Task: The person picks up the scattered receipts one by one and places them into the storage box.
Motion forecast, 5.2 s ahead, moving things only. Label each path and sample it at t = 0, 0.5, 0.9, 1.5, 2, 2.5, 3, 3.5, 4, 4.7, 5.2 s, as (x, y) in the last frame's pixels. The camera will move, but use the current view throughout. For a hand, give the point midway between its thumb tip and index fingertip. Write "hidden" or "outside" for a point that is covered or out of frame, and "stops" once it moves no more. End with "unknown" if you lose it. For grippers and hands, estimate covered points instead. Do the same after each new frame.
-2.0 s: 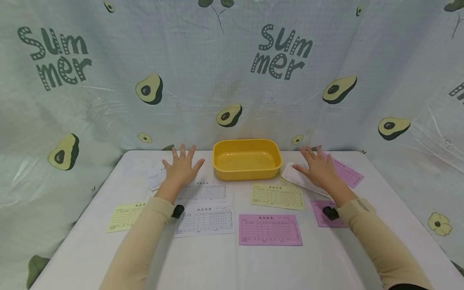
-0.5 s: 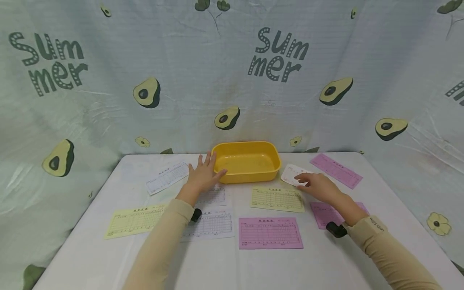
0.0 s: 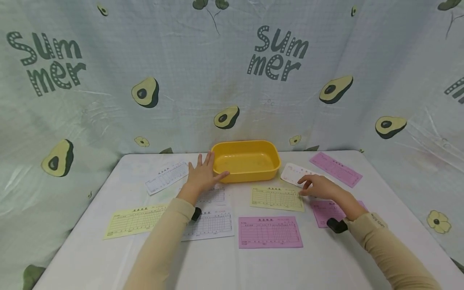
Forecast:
yellow receipt: (277, 199) (277, 199) (277, 199) (277, 198) (277, 197) (277, 194) (281, 191) (278, 169) (261, 157) (247, 156) (244, 159)
right hand: (296, 190) (296, 194) (295, 195) (294, 194) (291, 189) (293, 183) (297, 176) (294, 157) (279, 147) (264, 145) (259, 147)

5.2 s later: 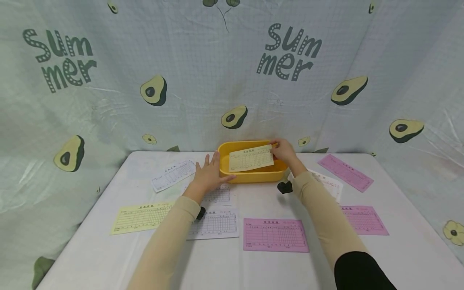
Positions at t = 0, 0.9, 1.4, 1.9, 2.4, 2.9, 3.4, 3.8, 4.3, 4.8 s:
right hand: (266, 147) (264, 150) (265, 149) (269, 154) (274, 168) (280, 182) (288, 204) (294, 222) (293, 227) (295, 228)

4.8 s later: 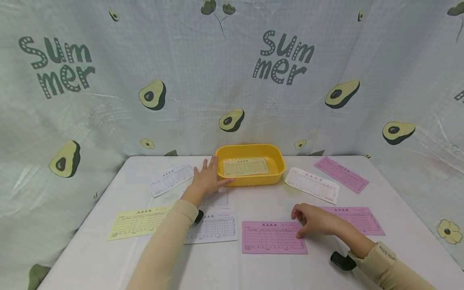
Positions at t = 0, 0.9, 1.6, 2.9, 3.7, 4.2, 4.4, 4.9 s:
pink receipt: (274, 238) (274, 237) (273, 238) (276, 199) (261, 168) (255, 160) (253, 160) (250, 161)
right hand: (292, 229) (293, 231) (288, 222) (293, 182) (280, 159) (274, 153) (271, 151) (267, 151)

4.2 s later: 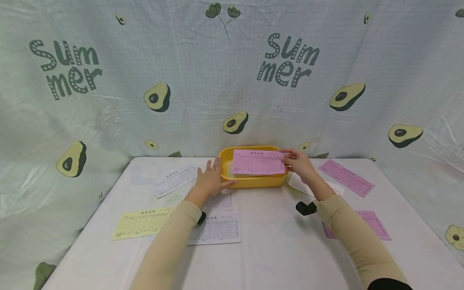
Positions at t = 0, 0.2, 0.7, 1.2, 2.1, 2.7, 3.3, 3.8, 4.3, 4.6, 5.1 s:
pink receipt: (259, 162) (257, 162) (254, 163) (252, 165) (251, 169) stops
right hand: (278, 155) (275, 153) (271, 153) (269, 153) (269, 153) (269, 154) (265, 165) (262, 178) (275, 180) (284, 177) (298, 174)

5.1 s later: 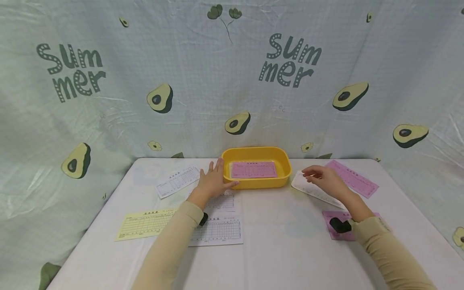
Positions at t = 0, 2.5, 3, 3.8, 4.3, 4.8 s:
white receipt with red print: (315, 189) hidden (321, 187) (331, 172) (329, 155) (309, 154)

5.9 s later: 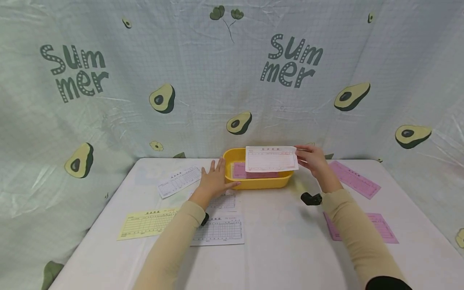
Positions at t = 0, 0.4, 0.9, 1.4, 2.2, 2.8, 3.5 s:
white receipt with red print: (271, 159) (262, 162) (258, 164) (258, 164) (256, 170) stops
right hand: (292, 149) (282, 150) (275, 151) (275, 152) (278, 150) (293, 148) (318, 155)

